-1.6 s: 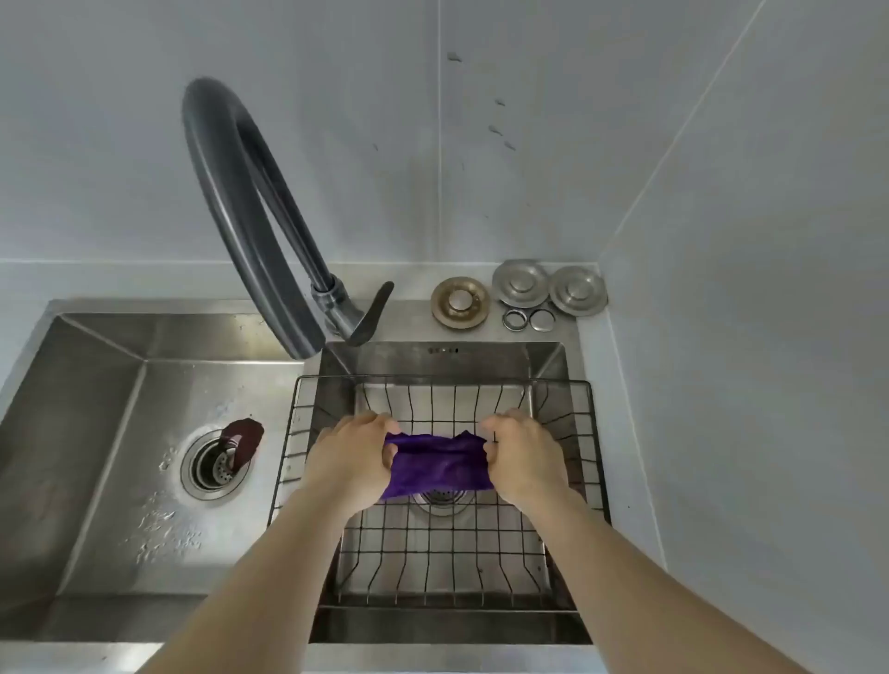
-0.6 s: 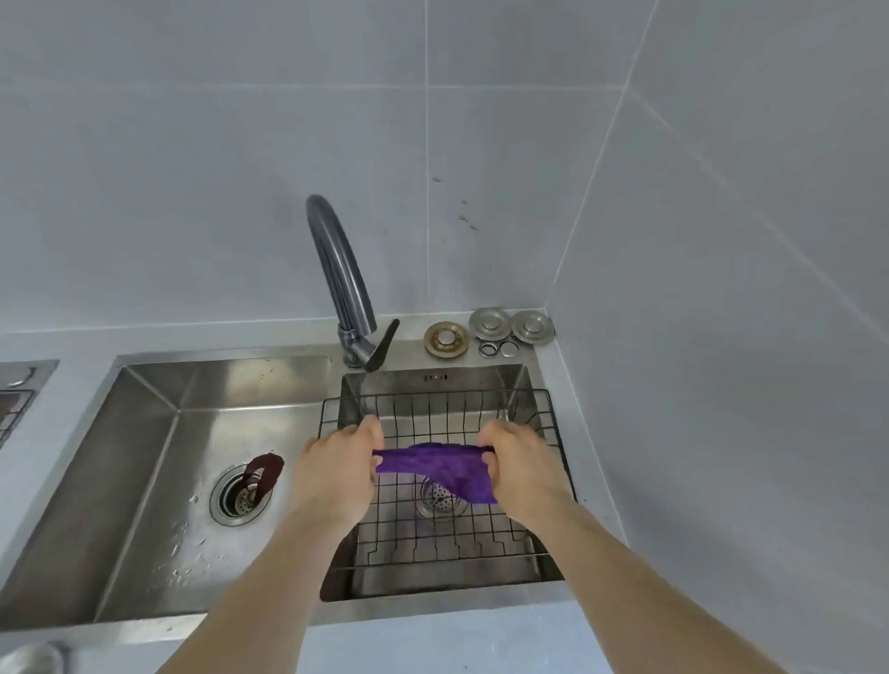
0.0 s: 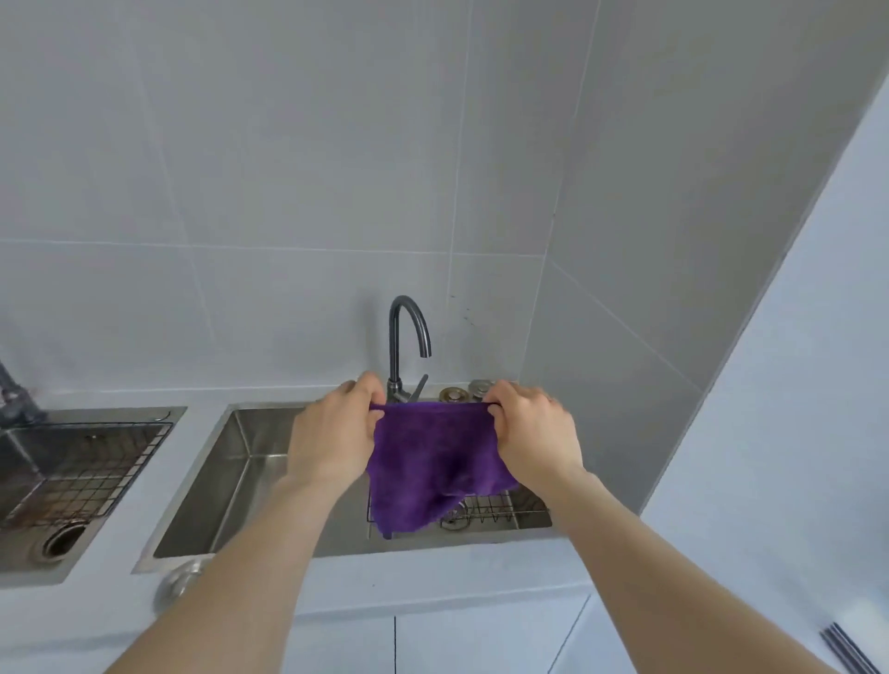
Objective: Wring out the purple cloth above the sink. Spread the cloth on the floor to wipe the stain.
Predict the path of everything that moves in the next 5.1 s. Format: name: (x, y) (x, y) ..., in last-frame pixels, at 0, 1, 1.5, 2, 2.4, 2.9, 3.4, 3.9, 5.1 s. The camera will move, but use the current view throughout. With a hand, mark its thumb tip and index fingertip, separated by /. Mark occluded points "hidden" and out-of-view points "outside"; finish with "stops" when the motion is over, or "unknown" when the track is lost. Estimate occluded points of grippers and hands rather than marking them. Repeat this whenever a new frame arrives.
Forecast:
purple cloth: (433, 463) (604, 647) outside outside outside outside outside outside outside
left hand: (377, 405)/(375, 404) (485, 550)/(490, 548) outside outside outside outside outside outside outside
right hand: (503, 407)/(494, 406) (702, 554)/(661, 539) outside outside outside outside outside outside outside

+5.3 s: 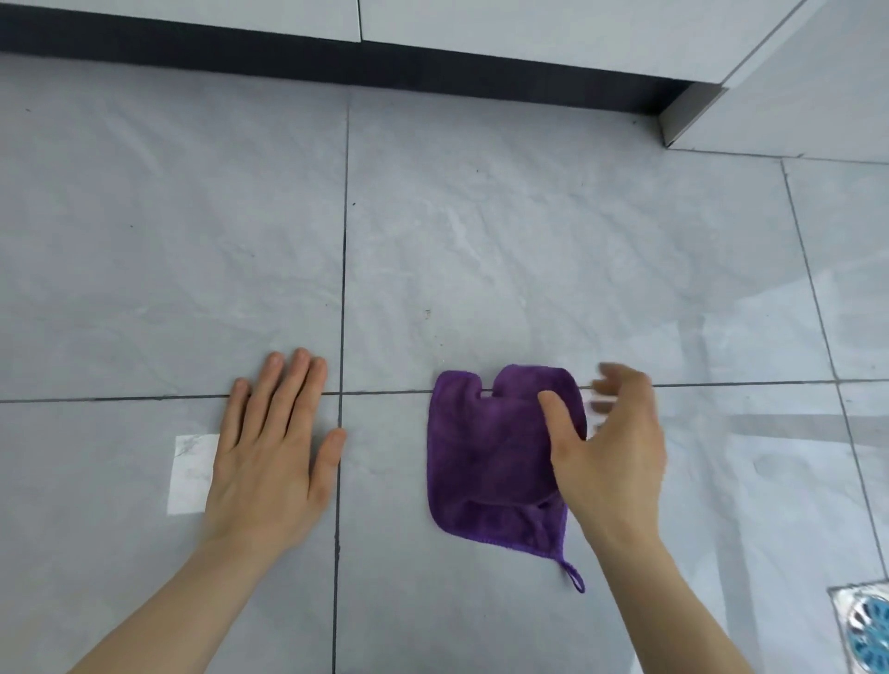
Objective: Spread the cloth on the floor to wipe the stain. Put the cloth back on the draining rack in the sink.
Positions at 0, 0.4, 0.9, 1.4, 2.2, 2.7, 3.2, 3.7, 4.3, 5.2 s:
purple cloth: (503, 459) (534, 401) (469, 278) (432, 444) (455, 516) (435, 419) (536, 434) (399, 416) (435, 479) (465, 531)
left hand: (332, 429)/(310, 365) (337, 420)/(316, 359) (365, 456)/(338, 386) (338, 440)/(313, 372) (342, 420)/(320, 358) (342, 415)/(323, 351) (345, 435)/(309, 363) (336, 426)/(307, 364) (354, 436)/(325, 364) (421, 581)/(438, 524)
right hand: (544, 393)/(582, 373) (506, 394)/(506, 360) (436, 277)/(445, 247) (393, 478)/(391, 425) (454, 467)/(461, 477) (387, 429)/(400, 380) (497, 442)/(499, 395) (350, 436)/(347, 384) (407, 533)/(462, 418) (498, 564)/(479, 516)

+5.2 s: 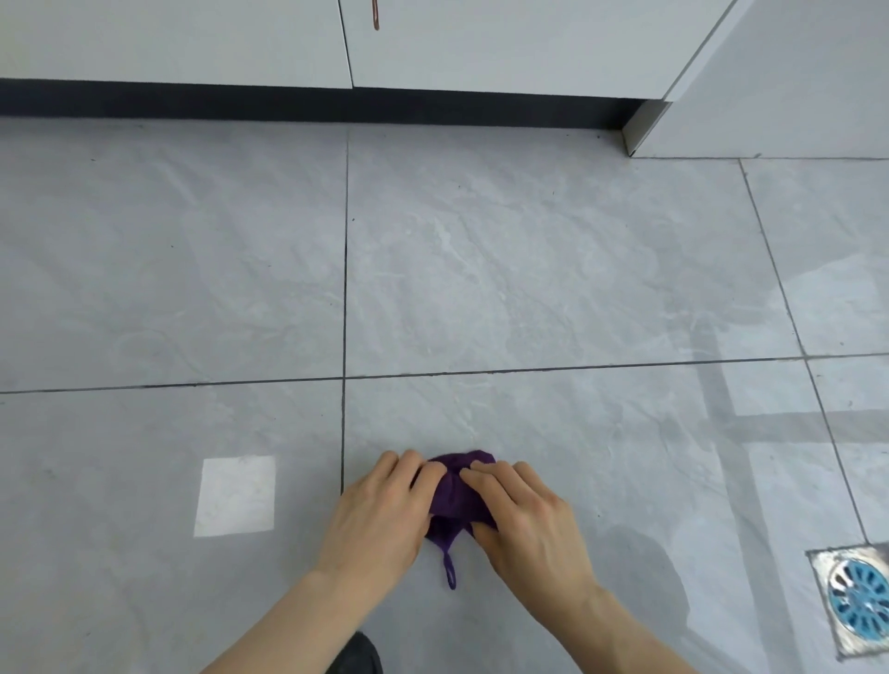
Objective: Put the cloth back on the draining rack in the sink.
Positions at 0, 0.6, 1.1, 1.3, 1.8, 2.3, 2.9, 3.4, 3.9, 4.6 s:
purple cloth: (454, 495) (470, 440) (711, 93) hidden hidden hidden hidden hidden hidden hidden
left hand: (417, 539)/(430, 488) (442, 435)/(439, 409) (557, 40)/outside unknown
right hand: (485, 524)/(465, 480) (491, 440)/(499, 416) (764, 138)/(807, 66) unknown

